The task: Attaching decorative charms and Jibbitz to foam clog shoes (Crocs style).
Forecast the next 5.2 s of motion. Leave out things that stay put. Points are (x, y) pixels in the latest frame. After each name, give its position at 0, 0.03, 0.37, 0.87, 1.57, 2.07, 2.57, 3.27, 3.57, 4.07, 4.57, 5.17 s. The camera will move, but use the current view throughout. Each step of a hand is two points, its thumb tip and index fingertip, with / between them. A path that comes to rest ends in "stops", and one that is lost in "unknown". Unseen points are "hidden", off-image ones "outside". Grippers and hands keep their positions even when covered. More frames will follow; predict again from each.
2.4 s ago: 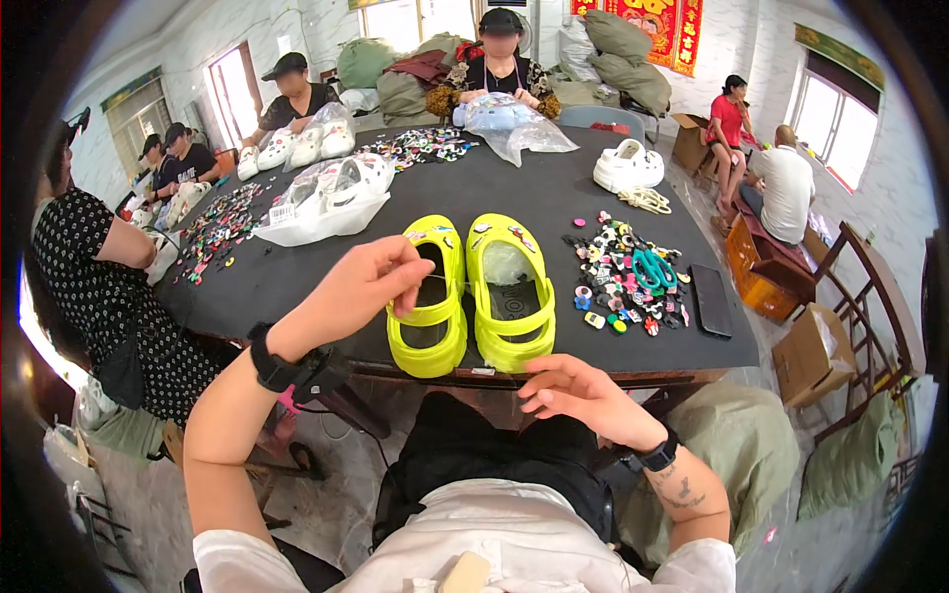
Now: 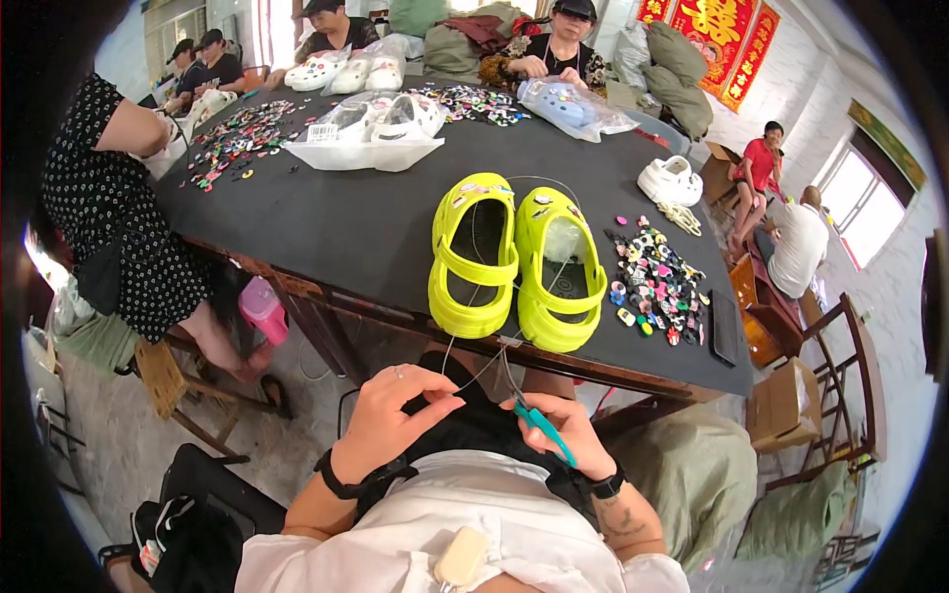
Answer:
lime green clog: (473, 255) (473, 255) (473, 255) (473, 255) (473, 255) (473, 255) (473, 255) (473, 255) (482, 255) (550, 222) (527, 278) (531, 280)
lime green clog: (559, 268) (559, 268) (559, 268) (559, 268) (559, 268) (559, 268) (559, 268) (559, 268) (559, 270) (471, 248) (448, 240) (460, 239)
teal-handled scissors: (534, 415) (534, 415) (540, 419) (653, 324) (660, 316) stops
thin clear plastic string: (452, 371) (453, 370) (450, 387) (453, 404) (459, 429) (658, 507) outside hidden hidden hidden hidden hidden
left hand: (454, 403)/(449, 392) (454, 403)/(449, 392) (446, 402)/(440, 393) (246, 352)/(238, 339) (442, 427)/(457, 420) (453, 415)/(460, 403) (433, 380)/(438, 371) (526, 248)/(465, 248) (524, 243)/(474, 243) (465, 180)/(477, 184) (510, 210)/(528, 222) (454, 235)/(435, 195)
right hand: (522, 436)/(509, 404) (521, 436)/(508, 406) (527, 439)/(511, 415) (642, 327)/(664, 307) (530, 472)/(514, 435) (667, 524)/(664, 523) outside (713, 537)/(713, 533) (694, 513)/(694, 510) (680, 507)/(680, 503) (651, 487)/(648, 482) (522, 407)/(579, 340)

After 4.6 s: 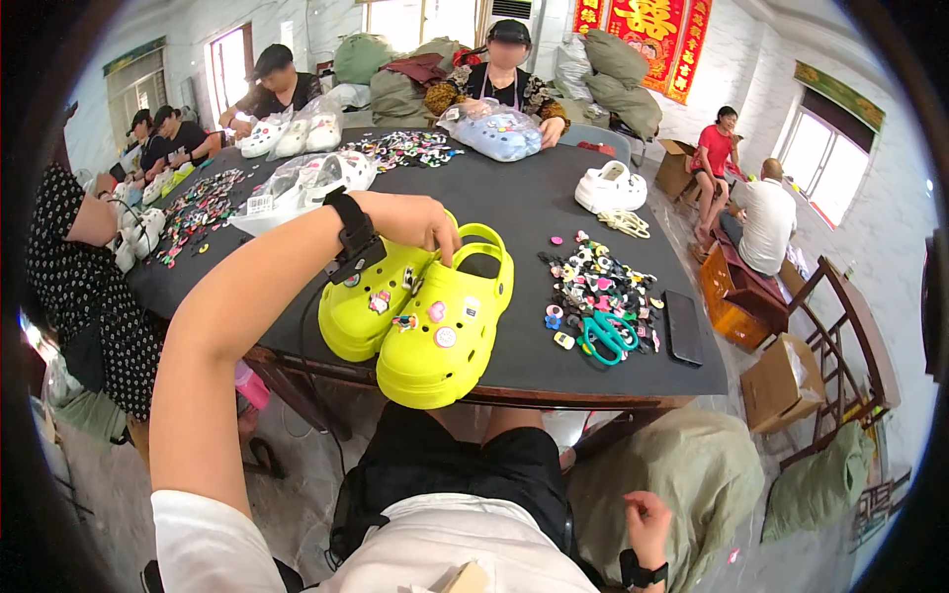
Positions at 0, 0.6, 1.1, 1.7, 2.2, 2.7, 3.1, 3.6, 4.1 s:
lime green clog: (448, 319) (450, 321) (492, 315) stops
lime green clog: (371, 294) (384, 291) (408, 308) stops
left hand: (429, 254)/(450, 263) (380, 287)/(361, 251) (416, 352)/(379, 301) (407, 366)/(370, 311) (380, 333)/(373, 300) (484, 399)/(490, 361) (428, 380)/(425, 345) (411, 369)/(395, 327) (418, 369)/(401, 330)
right hand: (633, 503)/(630, 498) (464, 445)/(504, 374) (483, 407)/(545, 335) (475, 408)/(541, 351) (535, 369)/(554, 328) (579, 348)/(587, 337) (583, 337)/(584, 323) (607, 313)/(611, 297) (593, 350)/(582, 337)

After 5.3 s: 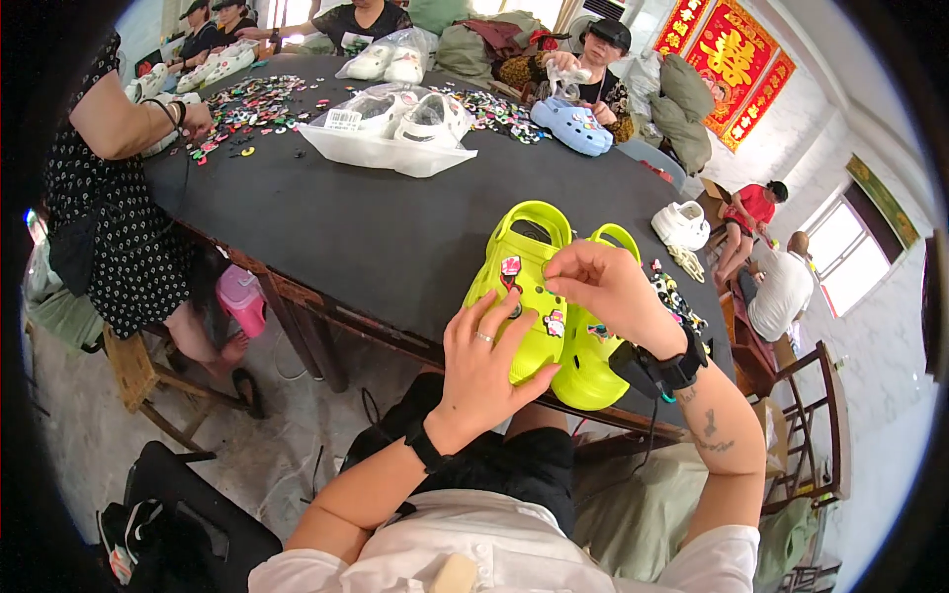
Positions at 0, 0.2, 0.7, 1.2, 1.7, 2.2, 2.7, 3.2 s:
pineapple charm: (549, 283) (550, 276) (543, 291) (541, 291) (532, 289) (510, 293) (510, 282) hidden
left hand: (549, 365)/(533, 315) (547, 364)/(532, 314) (548, 368)/(534, 317) (544, 368)/(530, 317) (539, 363)/(528, 315) (502, 284)/(512, 250) (495, 279)/(520, 250) (505, 286)/(531, 256)
right hand: (551, 287)/(550, 276) (554, 280)/(552, 267) (543, 286)/(549, 279) (540, 289)/(549, 257) (533, 295)/(540, 273) (506, 291)/(525, 244) (516, 283)/(506, 252) (525, 292)/(524, 260)

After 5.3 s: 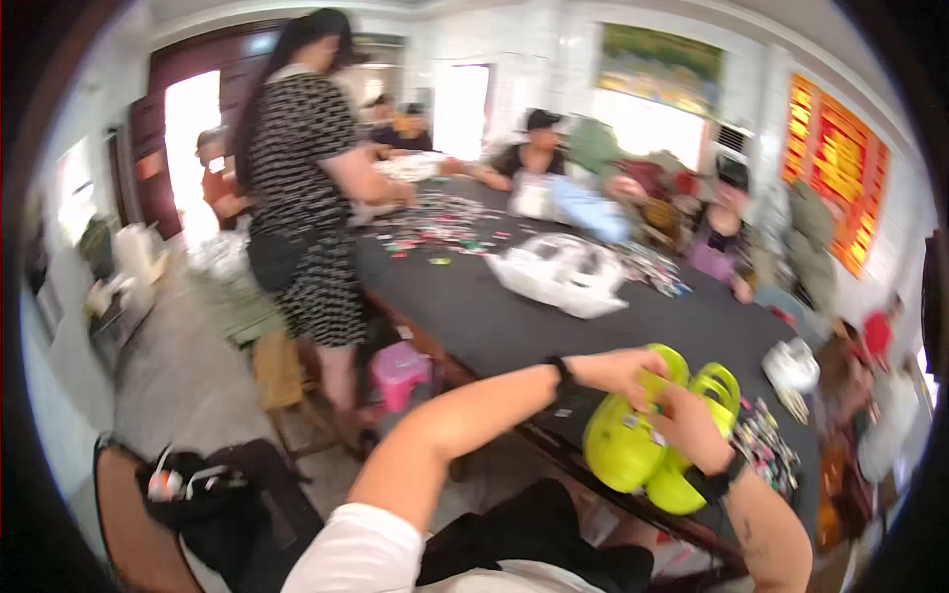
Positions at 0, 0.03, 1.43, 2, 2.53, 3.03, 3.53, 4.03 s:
left hand: (655, 420)/(680, 386) (649, 413)/(674, 375) (642, 417)/(648, 388) (638, 399)/(637, 392) (631, 399)/(634, 389) (634, 396)/(631, 388) (630, 396)/(648, 373) (632, 409)/(645, 387)
right hand: (654, 421)/(663, 408) (652, 418)/(660, 407) (653, 412)/(650, 391) (758, 456)/(766, 446) (735, 473)/(743, 466) (733, 474)/(739, 470) stops

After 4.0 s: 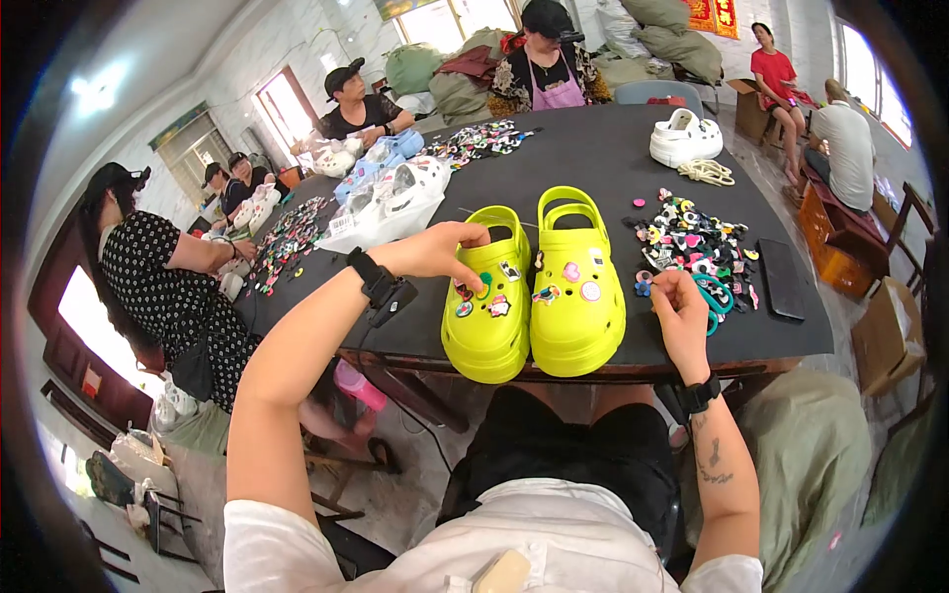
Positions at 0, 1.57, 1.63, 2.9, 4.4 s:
left hand: (479, 291)/(482, 261) (513, 338)/(504, 303) (516, 336)/(508, 302) (514, 337)/(506, 302) (537, 383)/(541, 364)
right hand: (655, 288)/(657, 284) (727, 266)/(726, 260) (749, 261)/(748, 256) (710, 270)/(717, 259) (610, 416)/(597, 406)

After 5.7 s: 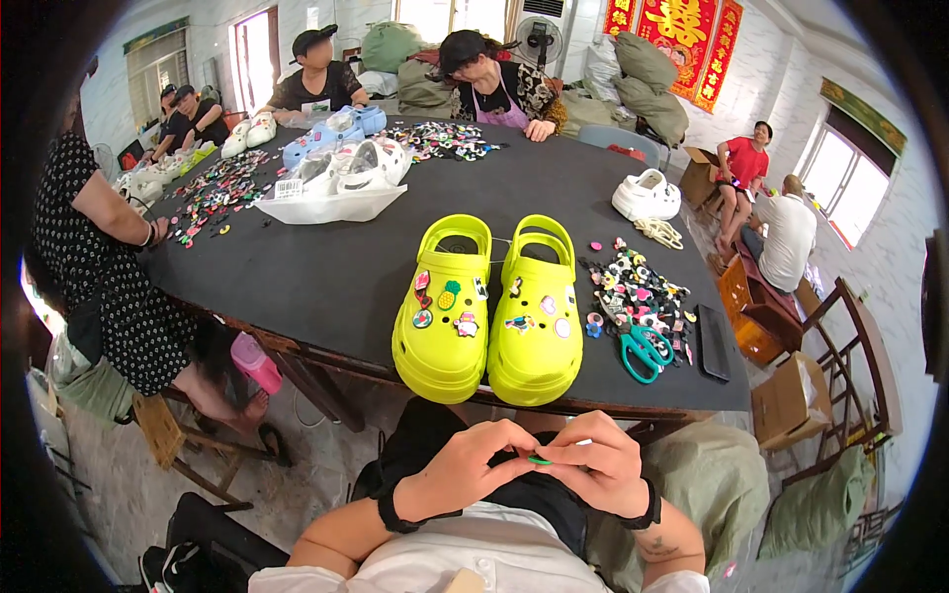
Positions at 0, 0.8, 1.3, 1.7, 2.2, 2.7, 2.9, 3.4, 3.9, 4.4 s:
lime green clog: (535, 311) (535, 311) (535, 311) (535, 311) (535, 310) (263, 262) (207, 270) (248, 231) (233, 233) (233, 233)
lime green clog: (443, 308) (443, 308) (443, 308) (443, 308) (448, 323) (206, 247) (165, 266) (201, 219) (199, 229) (199, 229)
left hand: (530, 467)/(530, 445) (522, 461)/(526, 450) (453, 268)/(455, 251) (512, 277)/(523, 257) (494, 289)/(518, 264) (233, 234)/(241, 229) (190, 237)/(190, 238) (217, 210)/(224, 202) (298, 223)/(308, 191) (446, 341)/(458, 306)
right hand: (541, 469)/(542, 453) (633, 358)/(638, 352) (661, 339)/(667, 325) (664, 341)/(666, 335) (666, 345)/(669, 342) (666, 342)/(669, 337) (665, 342)/(668, 338) (674, 349)/(676, 345) (671, 345)/(673, 338) (669, 346)/(671, 338)

